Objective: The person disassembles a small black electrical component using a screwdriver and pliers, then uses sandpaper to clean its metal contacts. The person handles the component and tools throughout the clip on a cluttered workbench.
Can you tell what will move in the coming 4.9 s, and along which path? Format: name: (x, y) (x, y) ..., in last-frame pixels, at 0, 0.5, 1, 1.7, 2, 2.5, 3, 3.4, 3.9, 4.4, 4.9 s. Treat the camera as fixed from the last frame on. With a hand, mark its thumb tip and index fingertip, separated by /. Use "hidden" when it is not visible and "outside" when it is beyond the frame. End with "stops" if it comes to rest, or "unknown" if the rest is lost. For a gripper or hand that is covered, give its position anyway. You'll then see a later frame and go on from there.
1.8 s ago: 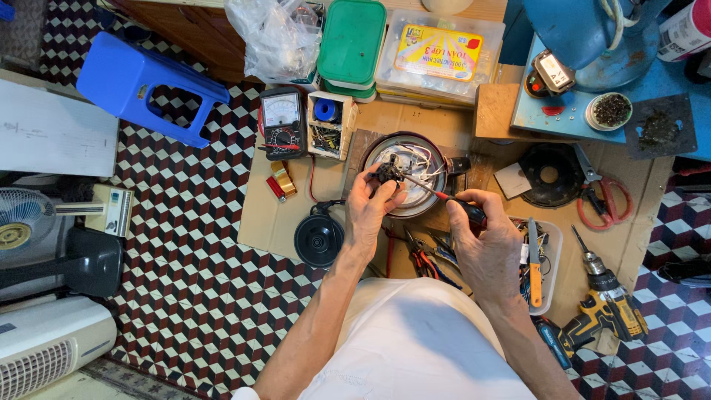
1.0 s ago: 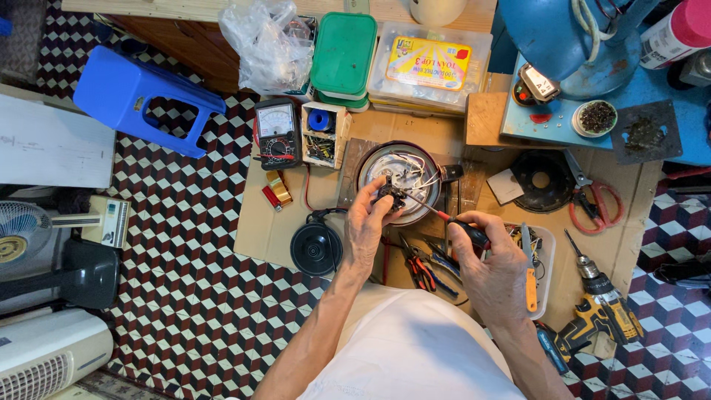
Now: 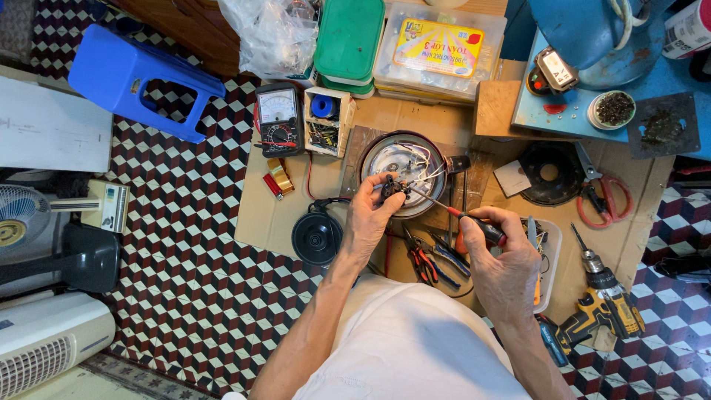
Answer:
right hand: (467, 224)/(477, 215) (466, 220)/(473, 215) (466, 222)/(473, 216) (466, 222)/(472, 217) (466, 222)/(471, 217) (467, 223)/(471, 217) (467, 223)/(470, 218) (466, 221)/(469, 219) (463, 220)/(467, 220) (458, 227)/(460, 216) (464, 211)/(478, 187)

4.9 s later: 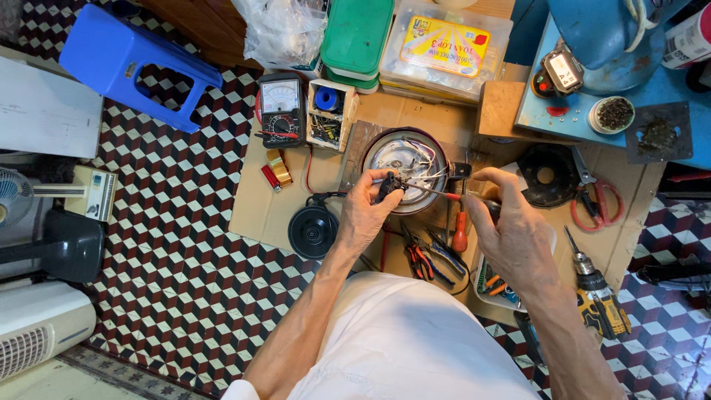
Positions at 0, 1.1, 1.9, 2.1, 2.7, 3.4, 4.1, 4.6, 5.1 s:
small black electrical switch component: (390, 184) (394, 189) (394, 187) (395, 185) (395, 188) (388, 187) (399, 194) (408, 199) (408, 199)
red and black handled screwdriver: (455, 197) (445, 200) (434, 176) (433, 175) (431, 177) (427, 189) (477, 209) (516, 225) (547, 320)
left hand: (399, 194)/(394, 174) (404, 196)/(391, 174) (402, 193)/(389, 174) (403, 193)/(390, 173) (405, 194)/(391, 173) (399, 191)/(382, 167) (403, 178)/(409, 174) (536, 148)/(527, 146) (608, 110)/(600, 104)
right hand: (467, 202)/(480, 179) (452, 204)/(460, 202) (439, 200)/(450, 189) (432, 196)/(442, 192) (425, 195)/(428, 189) (430, 195)/(434, 192) (420, 193)/(424, 188) (518, 234)/(507, 236) (550, 290)/(534, 289)

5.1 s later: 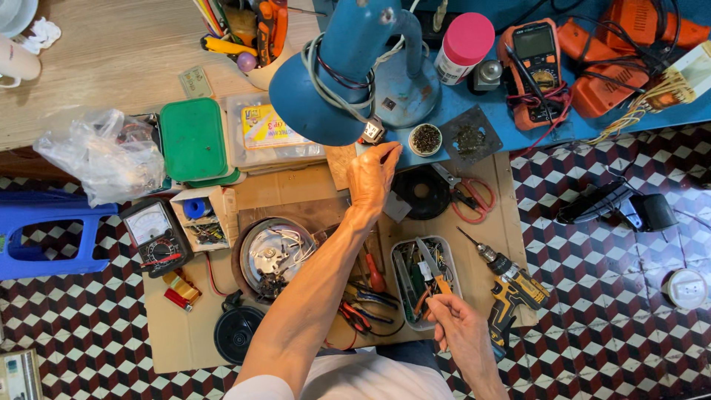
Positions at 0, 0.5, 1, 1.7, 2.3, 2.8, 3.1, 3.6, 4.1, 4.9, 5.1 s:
small black electrical switch component: (271, 286) (271, 286) (263, 282) (251, 277) (256, 259) (259, 255) (259, 255) (261, 248) (267, 248) (257, 247) (261, 246)
red and black handled screwdriver: (442, 331) (451, 339) (389, 371) (276, 261) (305, 278) (305, 276) (308, 275) (311, 267) (302, 240) (310, 246) (306, 242)
left hand: (400, 146)/(395, 142) (389, 148)/(389, 139) (244, 275)/(265, 278) (255, 289)/(238, 269) (249, 264)/(252, 247) (253, 262)/(254, 244) (253, 261)/(256, 242) (254, 255)/(255, 236) (258, 248)/(261, 238) (254, 256)/(258, 237) (255, 254)/(261, 235)
right hand: (434, 303)/(426, 305) (449, 294)/(438, 294) (358, 318)/(356, 323) (276, 270)/(277, 261) (274, 258)/(279, 263) (274, 258)/(278, 260) (277, 256)/(280, 261) (278, 252)/(281, 252) (273, 257)/(269, 245) (286, 251)/(286, 248) (287, 250)/(286, 248)

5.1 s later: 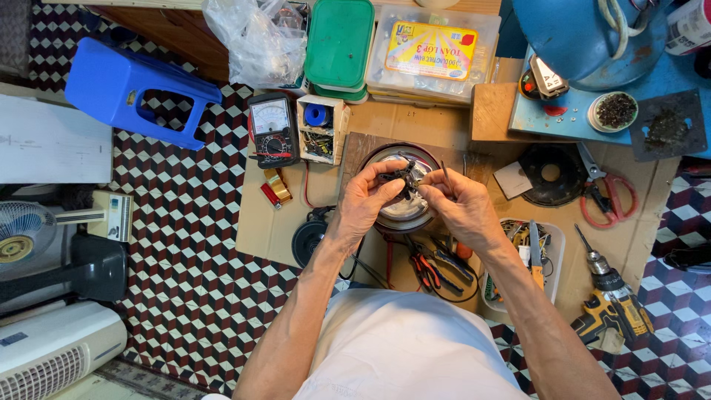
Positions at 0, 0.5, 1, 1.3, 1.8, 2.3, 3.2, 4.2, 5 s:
small black electrical switch component: (402, 178) (404, 179) (401, 177) (395, 172) (416, 143) (462, 133) (471, 127) (477, 128) (477, 131)
red and black handled screwdriver: (449, 189) (455, 207) (465, 207) (463, 205) (477, 192) (503, 162) (498, 145) stops
left hand: (398, 183)/(404, 166) (399, 182)/(406, 164) (391, 180)/(394, 165) (386, 176)/(388, 155) (409, 145)/(413, 130) (456, 130)/(447, 123) (459, 123)/(457, 125) (467, 128)/(460, 121) (472, 141)/(467, 121)
right hand: (425, 191)/(422, 188) (427, 190)/(423, 189) (440, 186)/(436, 185) (434, 192)/(432, 191) (468, 197)/(471, 184) (496, 153)/(491, 142) (493, 125)/(482, 129) (493, 134)/(486, 129) (494, 138)/(486, 131)

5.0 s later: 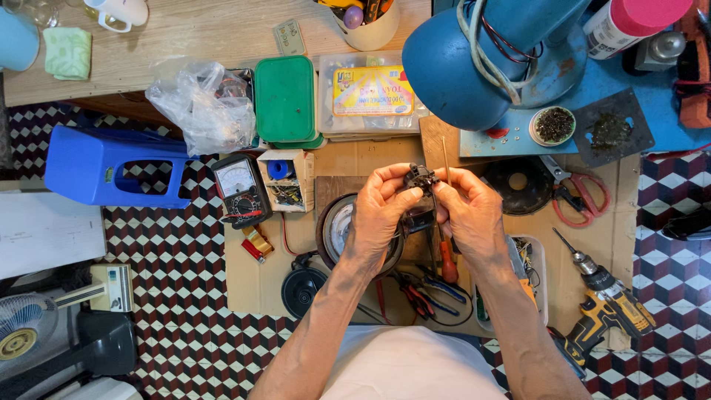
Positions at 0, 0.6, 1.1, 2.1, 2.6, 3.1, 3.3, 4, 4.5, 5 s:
small black electrical switch component: (420, 180) (288, 219) (260, 283) (286, 272) (297, 274) (244, 291) (248, 293) (274, 278) (278, 286) (276, 289)
red and black handled screwdriver: (448, 187) (530, 285) (528, 292) (432, 278) stops
upturned maroon electric kettle: (359, 234) (359, 234) (359, 234) (359, 234) (377, 249) (382, 262) (404, 283) (444, 325) (322, 211) (307, 193)
left hand: (415, 194)/(409, 170) (273, 221)/(277, 197) (244, 285)/(250, 271) (278, 273)/(282, 263) (287, 273)/(295, 263) (236, 294)/(237, 283) (240, 295)/(241, 284) (266, 280)/(268, 269) (269, 286)/(274, 273) (266, 289)/(271, 276)
right hand: (437, 184)/(429, 177) (519, 283)/(516, 275) (519, 302)/(526, 289) (420, 309)/(437, 288) (405, 281)/(412, 264) (416, 290)/(413, 275) (442, 325)/(438, 305) (479, 377)/(476, 350) (352, 237)/(350, 223) (341, 211)/(338, 199)

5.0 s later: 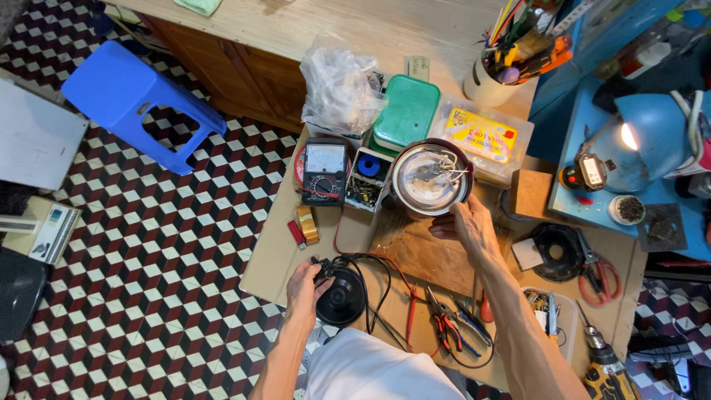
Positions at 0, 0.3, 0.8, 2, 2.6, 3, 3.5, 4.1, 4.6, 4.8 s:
small black electrical switch component: (322, 270) (332, 265) (337, 263) (477, 256) (569, 209) (570, 192) (585, 192) (584, 193) (577, 201) (581, 206)
upturned maroon electric kettle: (430, 180) (435, 173) (450, 161) (455, 157) stops
small square of sandpaper: (527, 254) (527, 254) (527, 254) (527, 254) (544, 257) (557, 259) (616, 237) (649, 220) (641, 202) (649, 204)
left hand: (316, 265)/(318, 257) (325, 261)/(327, 252) (330, 261)/(331, 252) (474, 251)/(466, 244) (571, 207)/(556, 196) (570, 189)/(559, 180) (582, 177)/(580, 175) (594, 196)/(579, 183) (586, 207)/(572, 197) (582, 204)/(565, 198)
right hand: (456, 204)/(447, 196) (459, 200)/(453, 191) (472, 180)/(465, 182) (519, 266)/(527, 259) (511, 263)/(518, 254) (552, 258)/(550, 250) (601, 244)/(594, 241) (623, 232)/(624, 229) (605, 216)/(608, 213) (615, 221)/(615, 220)

